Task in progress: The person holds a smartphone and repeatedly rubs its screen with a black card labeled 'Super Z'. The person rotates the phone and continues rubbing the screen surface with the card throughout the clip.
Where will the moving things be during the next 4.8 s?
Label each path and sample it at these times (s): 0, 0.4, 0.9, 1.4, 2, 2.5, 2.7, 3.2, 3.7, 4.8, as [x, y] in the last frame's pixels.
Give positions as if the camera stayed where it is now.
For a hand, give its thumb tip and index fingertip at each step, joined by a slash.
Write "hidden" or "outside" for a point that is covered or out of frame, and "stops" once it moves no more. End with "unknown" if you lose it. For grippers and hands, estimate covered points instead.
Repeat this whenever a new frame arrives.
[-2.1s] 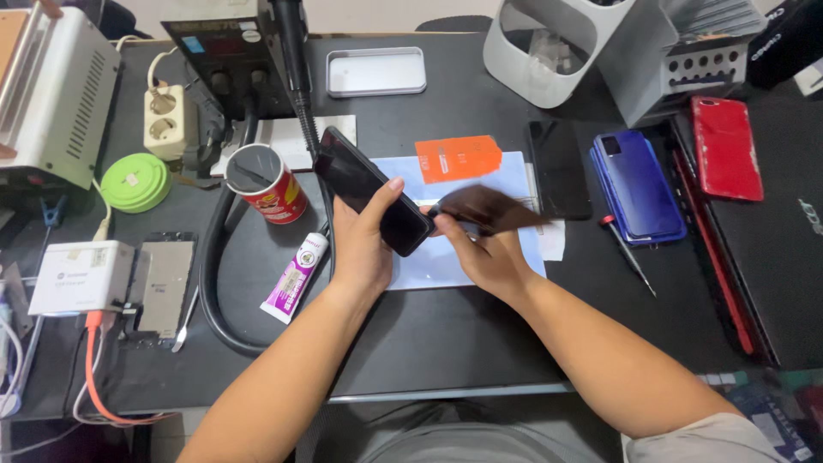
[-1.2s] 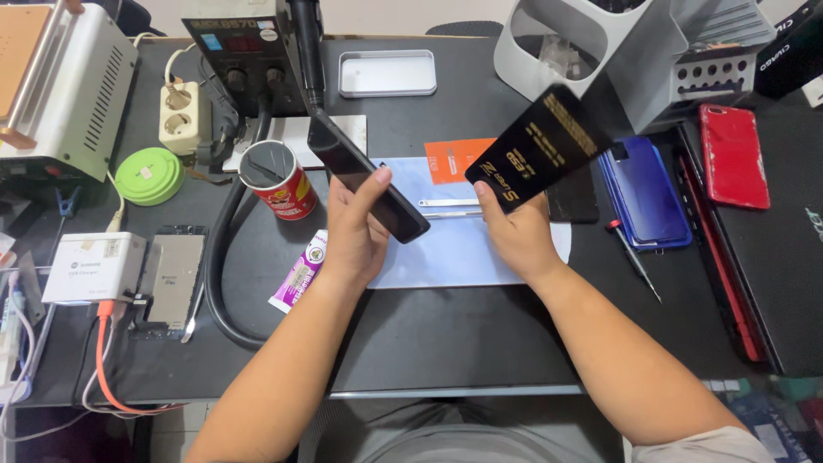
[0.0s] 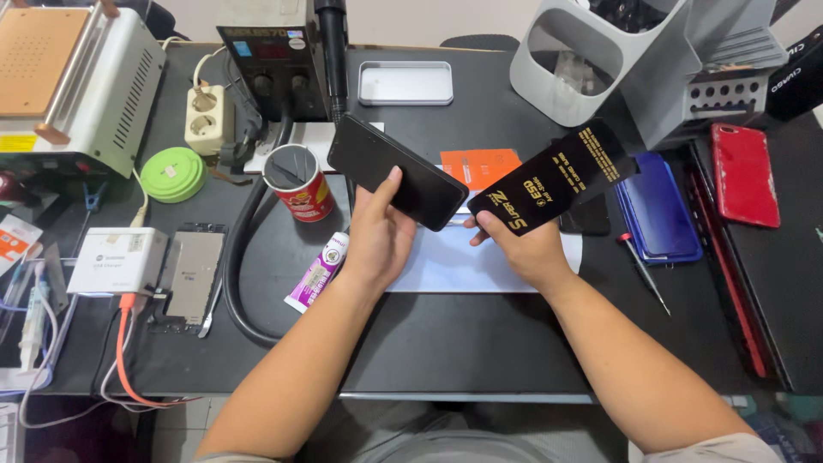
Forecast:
black smartphone: [397, 172] [401, 178] [407, 187] [393, 180] [397, 186] [397, 188] [400, 184] [416, 181] [453, 198] [451, 214]
black 'Super Z' card: [550, 179] [556, 182] [559, 189] [556, 195] [550, 188] [550, 190] [546, 186] [536, 171] [572, 151] [601, 151]
left hand: [392, 173]/[395, 151] [399, 178]/[407, 162] [407, 186]/[407, 170] [391, 176]/[389, 161] [408, 179]/[401, 174] [408, 183]/[399, 174] [384, 177]/[396, 166] [426, 191]/[423, 168] [454, 222]/[407, 138] [456, 239]/[462, 175]
right hand: [482, 214]/[481, 205] [483, 215]/[479, 207] [486, 215]/[483, 213] [483, 217]/[479, 213] [474, 223]/[475, 219] [477, 221]/[478, 215] [478, 220]/[477, 214] [480, 207]/[478, 195] [508, 191]/[506, 175] [514, 194]/[515, 192]

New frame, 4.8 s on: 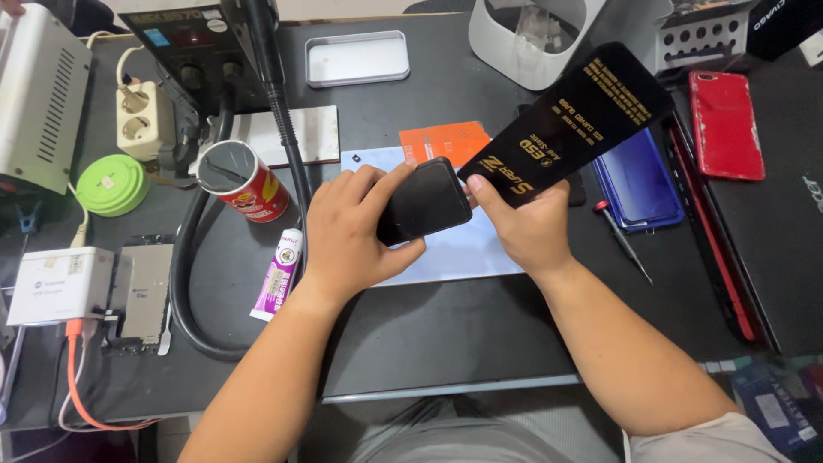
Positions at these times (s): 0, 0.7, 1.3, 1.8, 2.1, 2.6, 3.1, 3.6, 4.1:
black smartphone: [406, 207] [403, 210] [402, 213] [409, 216] [406, 216] [407, 215] [409, 219] [417, 234] [411, 223]
black 'Super Z' card: [562, 126] [552, 133] [555, 132] [533, 147] [529, 137] [520, 141] [497, 144] [534, 110] [550, 108]
left hand: [415, 233]/[412, 164] [410, 235]/[409, 168] [409, 238]/[412, 172] [409, 238]/[415, 173] [408, 239]/[413, 171] [410, 240]/[411, 173] [414, 249]/[413, 181] [427, 264]/[425, 198] [418, 246]/[416, 186]
right hand: [473, 180]/[474, 178] [468, 183]/[470, 184] [468, 184]/[473, 181] [456, 190]/[468, 173] [458, 183]/[461, 170] [458, 180]/[464, 169] [454, 185]/[453, 179] [475, 169]/[473, 171] [472, 179]/[472, 179]

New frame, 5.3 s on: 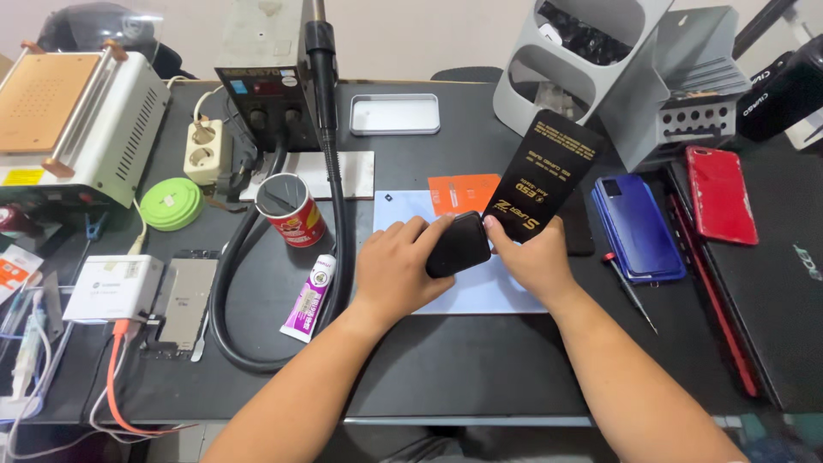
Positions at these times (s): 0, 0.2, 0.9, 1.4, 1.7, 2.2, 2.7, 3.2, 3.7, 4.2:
black 'Super Z' card: [540, 176] [532, 176] [516, 187] [501, 182] [500, 187] [486, 202] [486, 199] [487, 191] [477, 195] [489, 195]
left hand: [442, 272]/[449, 218] [447, 272]/[449, 216] [448, 279]/[447, 221] [466, 294]/[441, 232] [466, 290]/[445, 230] [466, 287]/[444, 227] [466, 288]/[444, 231] [464, 292]/[445, 235] [462, 293]/[441, 237] [459, 297]/[440, 244]
right hand: [489, 221]/[491, 220] [489, 224]/[491, 224] [483, 224]/[483, 220] [480, 229]/[486, 234] stops

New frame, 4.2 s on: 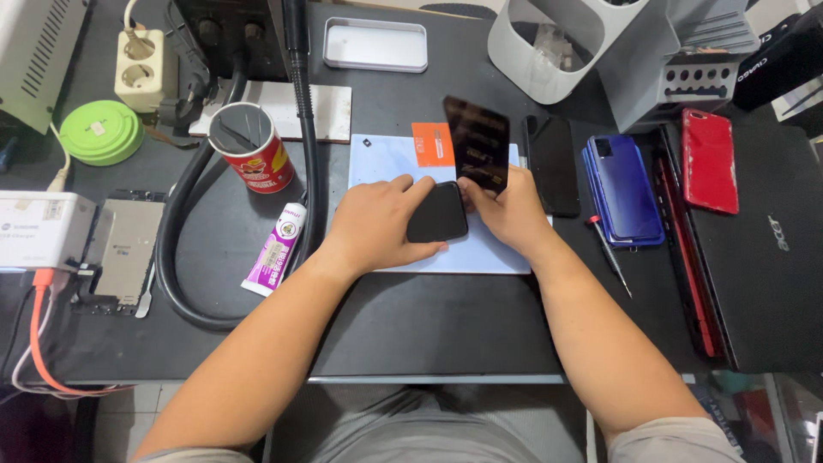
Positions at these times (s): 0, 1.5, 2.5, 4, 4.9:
black smartphone: [426, 215] [424, 231] stops
black 'Super Z' card: [478, 144] [443, 212] [438, 205] [448, 218] [471, 195]
left hand: [441, 250]/[425, 194] [431, 262]/[428, 188] [426, 267]/[423, 187] stops
right hand: [461, 180]/[461, 178] [473, 209]/[471, 201] [459, 214]/[457, 203] [473, 219]/[458, 204] [453, 212]/[452, 202]

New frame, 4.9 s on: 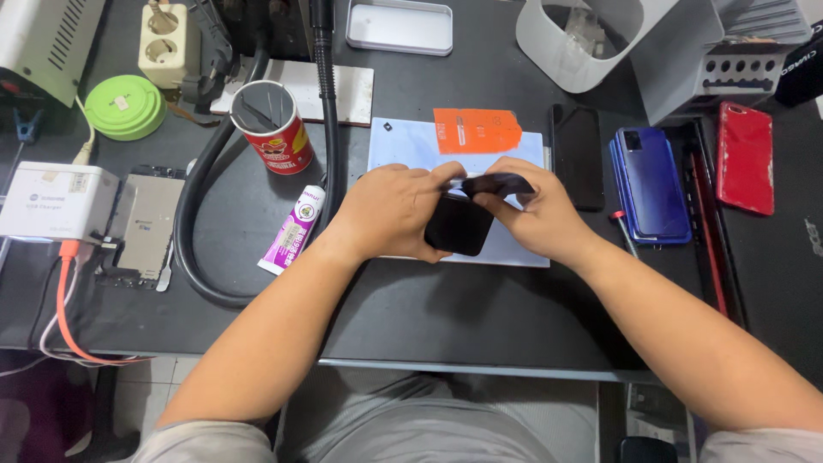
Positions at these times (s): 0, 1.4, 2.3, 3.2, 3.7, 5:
black smartphone: [449, 224] [455, 235] [464, 213] [452, 201] [455, 199] [460, 200]
black 'Super Z' card: [495, 185] [479, 233] [574, 119] [582, 113] [573, 127] [595, 137]
left hand: [443, 250]/[453, 176] [444, 232]/[478, 170] [453, 222]/[457, 183] [454, 235]/[461, 166] [466, 238]/[456, 163] [470, 228]/[466, 166]
right hand: [476, 202]/[475, 192] [479, 216]/[473, 198] [515, 191]/[520, 181] [514, 168]/[513, 175] [506, 181]/[509, 184] [522, 177]/[522, 181]

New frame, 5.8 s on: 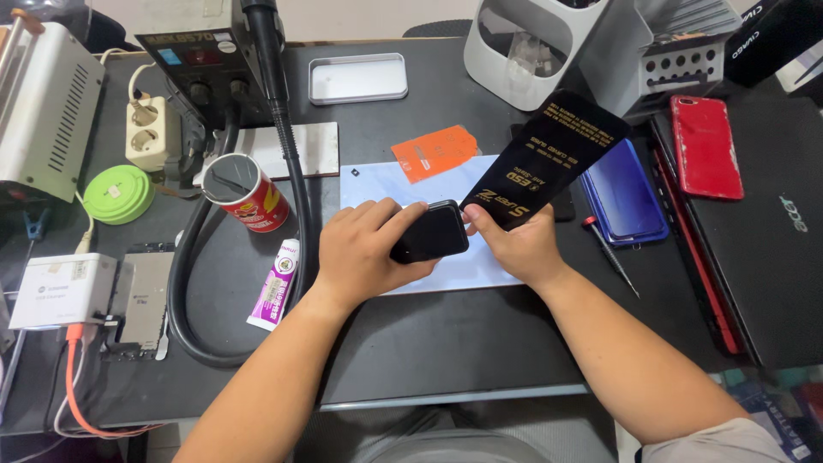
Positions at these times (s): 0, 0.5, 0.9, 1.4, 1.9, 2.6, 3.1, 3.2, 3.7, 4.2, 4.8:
black smartphone: [415, 235] [417, 237] [418, 237] [394, 206] [407, 213] [428, 222] [429, 225] [427, 226] [432, 232] [419, 221] [424, 227]
black 'Super Z' card: [545, 159] [547, 155] [542, 152] [546, 156] [535, 154] [495, 183] [455, 206] [463, 195] [495, 155] [487, 154] [494, 155]
left hand: [431, 251]/[422, 205] [433, 258]/[422, 207] [436, 258]/[422, 209] [427, 232]/[376, 174] [433, 238]/[388, 183] [446, 248]/[415, 185] [443, 248]/[410, 193] [443, 250]/[410, 195] [443, 257]/[417, 205] [437, 246]/[401, 191] [441, 250]/[408, 195]
right hand: [469, 210]/[471, 209] [471, 207]/[473, 208] [473, 206]/[474, 205] [472, 210]/[471, 213] [468, 208]/[466, 208] [462, 199]/[467, 195] [464, 209]/[466, 198] [458, 198]/[465, 195] stops

